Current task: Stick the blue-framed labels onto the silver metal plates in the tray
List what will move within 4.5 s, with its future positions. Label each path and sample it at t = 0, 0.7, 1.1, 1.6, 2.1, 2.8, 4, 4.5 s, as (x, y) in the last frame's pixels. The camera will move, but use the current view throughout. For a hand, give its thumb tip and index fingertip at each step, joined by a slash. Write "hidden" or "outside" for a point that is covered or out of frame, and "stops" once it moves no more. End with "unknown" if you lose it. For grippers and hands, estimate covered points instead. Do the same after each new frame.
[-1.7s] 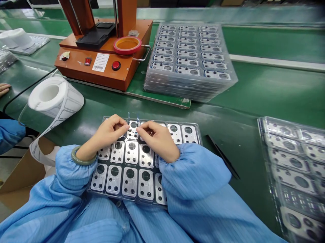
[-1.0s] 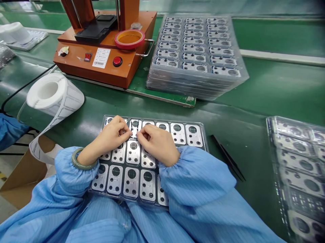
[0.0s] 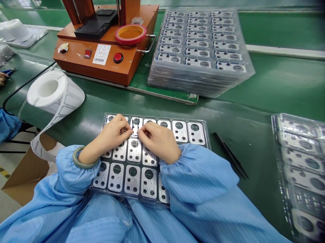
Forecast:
silver metal plate: (136, 125) (136, 125) (136, 125) (136, 125) (136, 125) (140, 113) (141, 114) (137, 114)
blue-framed label: (136, 126) (136, 126) (136, 126) (136, 126) (136, 126) (137, 120) (140, 117) (138, 116)
left hand: (131, 131)/(130, 132) (131, 132)/(130, 132) (131, 132)/(130, 132) (132, 132)/(130, 132) (132, 132)/(130, 131) (125, 124)/(129, 121) (127, 121)/(135, 115) (129, 123)/(132, 117)
right hand: (141, 131)/(144, 137) (141, 132)/(143, 136) (140, 132)/(143, 136) (139, 133)/(143, 137) (138, 133)/(143, 136) (143, 124)/(143, 127) (143, 128)/(144, 130) (142, 128)/(141, 129)

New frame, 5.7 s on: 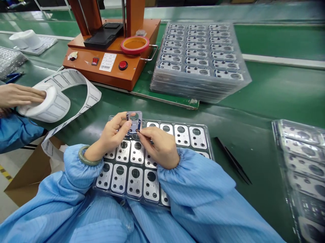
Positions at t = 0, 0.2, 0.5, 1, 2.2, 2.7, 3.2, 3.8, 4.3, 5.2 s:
silver metal plate: (134, 123) (134, 122) (134, 123) (132, 124) (131, 127) (133, 128) (132, 130) (160, 139) (159, 142) (159, 144)
blue-framed label: (134, 124) (134, 124) (134, 124) (132, 125) (131, 127) (133, 128) (133, 130) (161, 138) (160, 141) (159, 143)
black tweezers: (233, 160) (233, 160) (233, 160) (233, 160) (233, 160) (233, 160) (249, 138) (226, 134) (217, 148) (214, 142)
left hand: (130, 124)/(134, 115) (131, 124)/(135, 117) (129, 120)/(135, 119) (127, 121)/(134, 118) (128, 121)/(132, 119) (128, 120)/(135, 122) (130, 118)/(133, 126) (170, 147)/(172, 136) (168, 150)/(170, 141) (168, 150)/(168, 143)
right hand: (141, 135)/(138, 135) (141, 135)/(138, 135) (140, 135)/(138, 136) (139, 136)/(137, 136) (142, 137)/(145, 139) (220, 146)/(237, 146) (240, 134)/(246, 140) (215, 132)/(212, 133) (184, 148)/(200, 139) (184, 144)/(196, 135)

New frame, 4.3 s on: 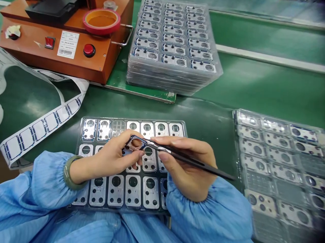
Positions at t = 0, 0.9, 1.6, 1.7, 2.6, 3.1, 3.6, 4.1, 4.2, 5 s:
black tweezers: (190, 160) (187, 151) stops
left hand: (144, 153)/(145, 143) (144, 154)/(144, 145) (144, 154)/(145, 146) (144, 151)/(144, 146) (138, 143)/(144, 150) stops
right hand: (159, 153)/(173, 144) (159, 147)/(170, 138) (157, 146)/(168, 140) (158, 146)/(168, 140) (159, 148)/(171, 142) stops

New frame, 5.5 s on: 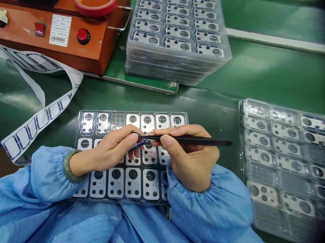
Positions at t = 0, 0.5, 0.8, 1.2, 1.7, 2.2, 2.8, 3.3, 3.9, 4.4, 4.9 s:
silver metal plate: (139, 140) (137, 141) (137, 140) (137, 140) (133, 137) (131, 137) (128, 134) stops
blue-framed label: (139, 142) (137, 142) (137, 141) (137, 141) (133, 137) (131, 137) (128, 134) stops
black tweezers: (188, 140) (186, 140) (188, 140) (190, 141) (191, 141) (189, 143) (192, 145) (191, 145) (192, 146) (195, 147) (191, 153)
left hand: (137, 136)/(144, 142) (138, 133)/(140, 142) (137, 131)/(138, 141) (137, 131)/(139, 141) (138, 135)/(140, 140) (139, 136)/(137, 142) (138, 132)/(135, 138) (139, 132)/(136, 138) (139, 132)/(136, 138) (140, 136)/(137, 137) (141, 135)/(134, 138)
right hand: (160, 136)/(170, 132) (161, 135)/(170, 133) (163, 135)/(172, 132) (162, 135)/(172, 133) (162, 135)/(171, 133) (161, 137)/(168, 136) (163, 138)/(172, 136) (159, 140)/(169, 136) (159, 140)/(170, 137) (161, 139)/(171, 138) (156, 143)/(165, 139)

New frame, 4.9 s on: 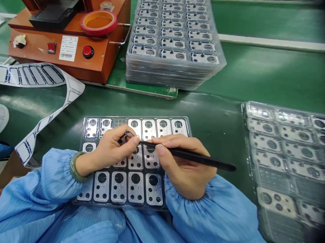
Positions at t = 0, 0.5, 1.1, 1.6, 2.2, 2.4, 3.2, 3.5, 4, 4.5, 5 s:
silver metal plate: (128, 138) (131, 138) (127, 136) (126, 135) (127, 131) (126, 132) (127, 134) (124, 131) (130, 135) (130, 135) (133, 138)
blue-framed label: (128, 138) (131, 138) (127, 136) (126, 135) (127, 131) (126, 132) (127, 134) (124, 131) (130, 135) (130, 135) (133, 138)
black tweezers: (188, 155) (190, 152) (185, 166) (204, 171) (190, 161) (190, 158) (192, 154) (193, 152) (196, 150) (186, 148) (184, 149)
left hand: (141, 139)/(135, 142) (138, 135)/(136, 140) (140, 135)/(135, 140) (134, 126)/(130, 133) (142, 134)/(133, 136) (140, 132)/(132, 135) (142, 135)/(136, 137) (138, 131)/(132, 135) (146, 140)/(139, 136) (147, 141)/(138, 137) (147, 145)/(139, 142)
right hand: (156, 146)/(163, 143) (161, 143)/(168, 141) (152, 152)/(158, 149) (163, 149)/(174, 147) (157, 145)/(162, 143) (159, 142)/(164, 141) (162, 139)/(166, 139) (163, 139)/(167, 138) (166, 138)/(174, 132) (159, 140)/(164, 135) (157, 142)/(162, 137)

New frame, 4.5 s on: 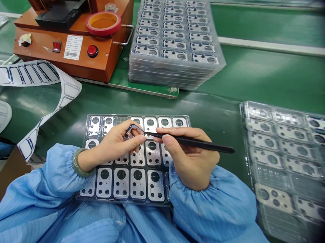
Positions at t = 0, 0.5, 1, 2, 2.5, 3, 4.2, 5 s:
silver metal plate: (134, 132) (136, 135) (139, 139) (137, 136) (136, 140) (133, 139) (140, 145) (143, 149)
blue-framed label: (134, 132) (136, 135) (139, 139) (137, 136) (136, 142) (134, 140) hidden hidden
black tweezers: (189, 142) (188, 142) (184, 144) (185, 143) (228, 119) (208, 138) stops
left hand: (150, 137)/(141, 134) (150, 142)/(142, 139) (151, 145)/(144, 144) (151, 146)/(141, 142) (144, 129)/(140, 139) (139, 126)/(140, 135) (144, 145)/(148, 156) (141, 157)/(150, 158)
right hand: (162, 137)/(167, 131) (160, 138)/(166, 133) (157, 140)/(162, 134) (157, 139)/(163, 134) (219, 118)/(213, 117) (159, 132)/(155, 130) (152, 146)/(148, 144) (153, 154)/(148, 146)

